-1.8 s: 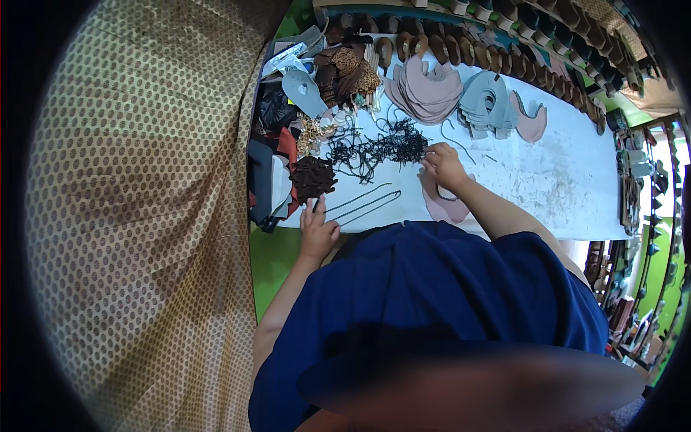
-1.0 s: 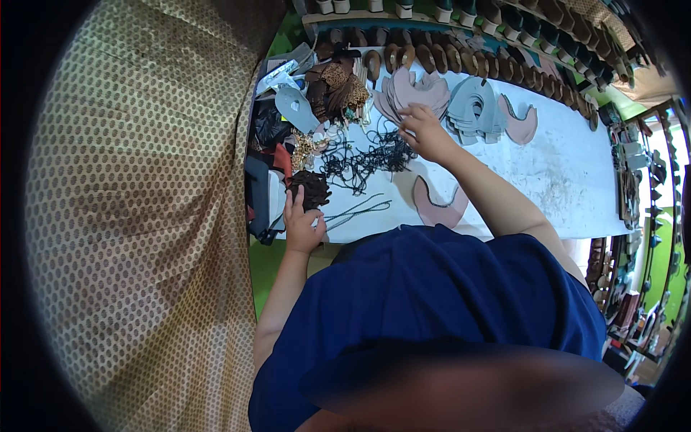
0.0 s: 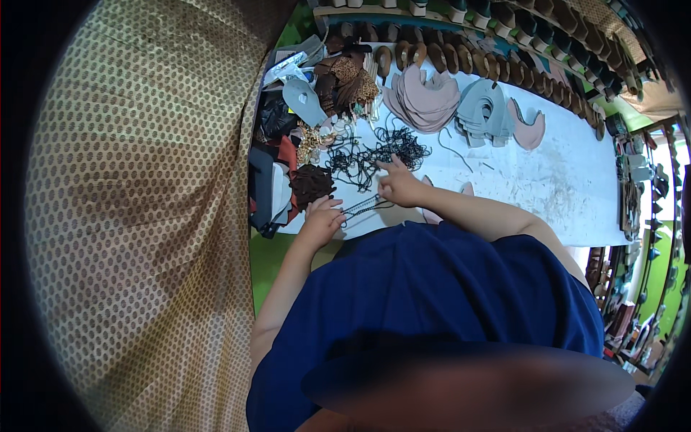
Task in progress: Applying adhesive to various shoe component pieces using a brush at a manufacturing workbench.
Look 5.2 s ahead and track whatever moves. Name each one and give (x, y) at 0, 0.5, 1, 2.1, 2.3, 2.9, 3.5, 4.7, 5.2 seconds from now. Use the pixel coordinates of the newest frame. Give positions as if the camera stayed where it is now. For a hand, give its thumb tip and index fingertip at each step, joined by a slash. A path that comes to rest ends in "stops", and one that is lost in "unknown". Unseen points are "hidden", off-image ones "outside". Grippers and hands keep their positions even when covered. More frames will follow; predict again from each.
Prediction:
large tangle of black cords: (373, 154) (371, 155) (368, 149) (356, 158) (356, 158) (356, 158) (350, 157) (339, 151) (339, 151)
small bunch of black cords: hidden hidden hidden (396, 137) (391, 122) (395, 113) (404, 139) stops
left hand: (345, 220)/(342, 221) (322, 235)/(311, 228) (335, 201)/(324, 172) (312, 196)/(287, 173) (315, 188)/(291, 164) (316, 192)/(299, 171) (322, 204)/(313, 189) (308, 201)/(303, 189) (303, 206)/(299, 193)
right hand: (381, 192)/(381, 190) (413, 167)/(406, 153) (375, 116)/(371, 106) (407, 131)/(397, 126) (400, 107)/(396, 97) (402, 80)/(401, 75) (374, 166)/(369, 155) (383, 150)/(377, 146) (378, 162)/(375, 155)

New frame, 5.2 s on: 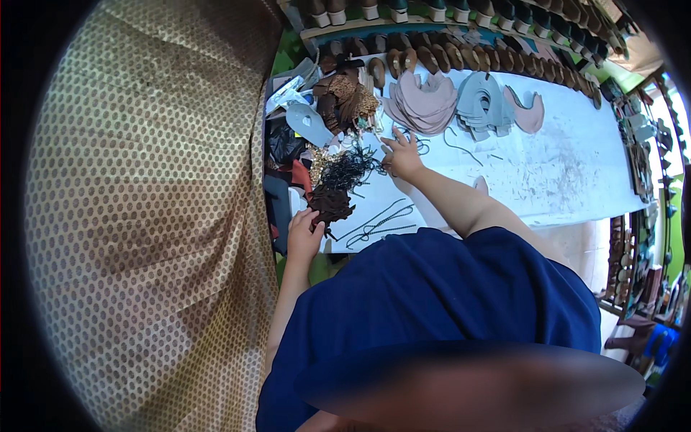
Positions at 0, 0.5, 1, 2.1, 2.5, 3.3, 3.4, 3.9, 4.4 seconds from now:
left hand: (323, 225)/(317, 213) (330, 219)/(324, 206) (393, 214)/(386, 201) (471, 207)/(458, 178) unknown
right hand: (389, 171)/(385, 165) (432, 161)/(431, 157) (499, 180)/(496, 176) (472, 183)/(471, 180) (473, 181)/(473, 179) (472, 184)/(470, 181) (473, 184)/(471, 181) (478, 182)/(471, 178) (478, 200)/(466, 181)

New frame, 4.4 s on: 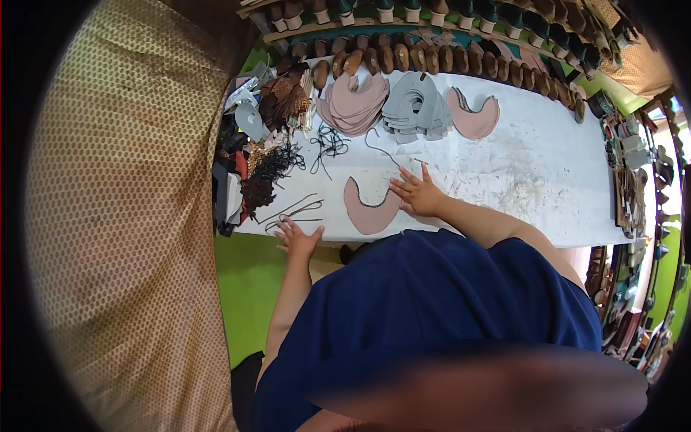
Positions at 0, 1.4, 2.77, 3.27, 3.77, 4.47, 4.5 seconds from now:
pink U-shaped shoe upper: (370, 218) (370, 218) (370, 218) (368, 217) (452, 113) (472, 124) (472, 124)
right hand: (401, 205)/(391, 185) (369, 217)/(358, 191) (396, 213)/(387, 185) (378, 230)/(364, 223) (453, 111)/(445, 100) (407, 124)/(404, 118) (394, 123)/(391, 116)

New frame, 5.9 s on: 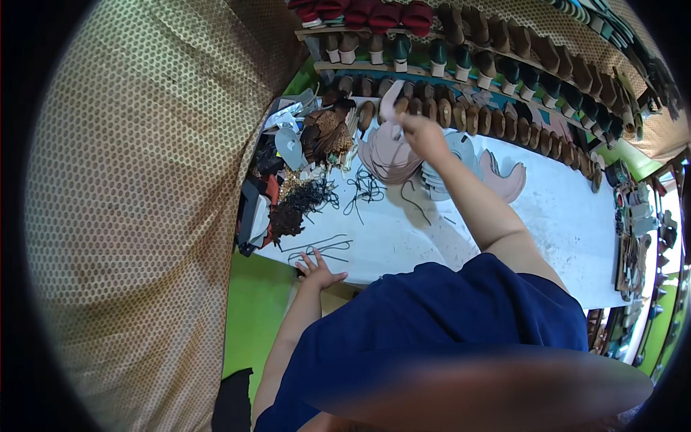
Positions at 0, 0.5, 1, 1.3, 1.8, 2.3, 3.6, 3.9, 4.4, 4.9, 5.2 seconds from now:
pink U-shaped shoe upper: (389, 127) (408, 253) (414, 266) stops
single black cord: (411, 202) (411, 202) (411, 202) (411, 202) (416, 216) (413, 216) (493, 219) (523, 226) (489, 227) stops
left hand: (348, 276)/(312, 250) (348, 274)/(312, 248) (348, 272)/(310, 247) (346, 265)/(308, 244) (318, 244)/(315, 240) (306, 236)/(295, 219) (308, 231)/(296, 209) (340, 243)/(335, 223) (376, 251)/(369, 231) (377, 253)/(371, 233) unknown
right hand: (405, 131)/(395, 120) (423, 263)/(412, 263) (430, 278)/(419, 276) (427, 267)/(425, 261) (412, 198)/(417, 197) (414, 196)/(417, 194) (511, 193)/(512, 191) (521, 210)/(520, 205) (461, 240)/(461, 235) stops

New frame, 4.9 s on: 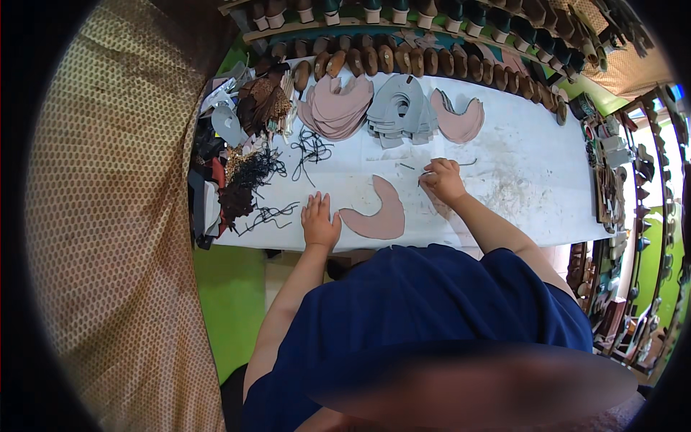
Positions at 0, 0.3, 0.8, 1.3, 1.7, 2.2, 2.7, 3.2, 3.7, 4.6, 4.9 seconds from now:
single black cord: (447, 166) (447, 166) (446, 166) (413, 190) (388, 200) (383, 199) (384, 197) (381, 199) (380, 198) (380, 217) (379, 221)
right hand: (428, 183)/(424, 180) (422, 182)/(420, 179) (421, 184)/(419, 181) (383, 201)/(383, 197) (351, 207)/(352, 204) (348, 209)/(347, 206) (351, 206)/(349, 203) (414, 191)/(411, 186) (414, 195)/(413, 193) (415, 225)/(416, 224) (413, 235)/(414, 234)

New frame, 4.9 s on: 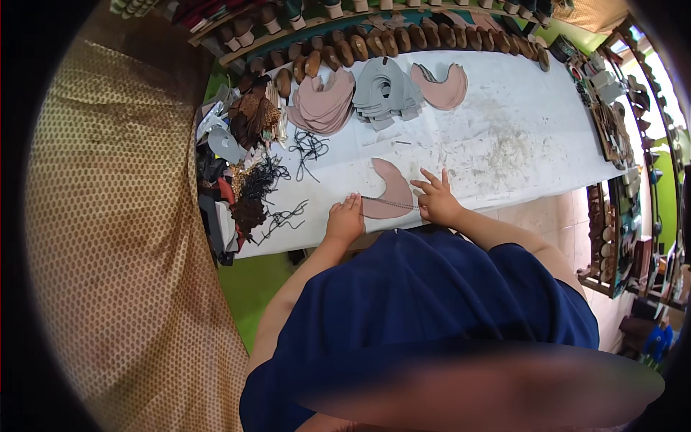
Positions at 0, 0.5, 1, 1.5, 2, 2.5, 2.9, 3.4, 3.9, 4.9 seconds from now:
single black cord: (389, 202) (389, 203) (391, 203) (390, 200) (387, 195) (387, 196) (385, 192) (384, 191) (383, 193) (360, 199)
left hand: (357, 213)/(357, 196) (358, 213)/(359, 196) (364, 216)/(366, 192) (367, 220)/(373, 196) (365, 220)/(374, 198) (383, 221)/(378, 192) unknown
right hand: (424, 209)/(425, 207) (424, 213)/(426, 213) (424, 212)/(426, 213) (424, 201)/(423, 197) (421, 186)/(416, 179) (418, 185)/(414, 179) (407, 171)/(395, 161) (400, 164)/(392, 156) (413, 209)/(409, 208) (389, 200)/(387, 195)

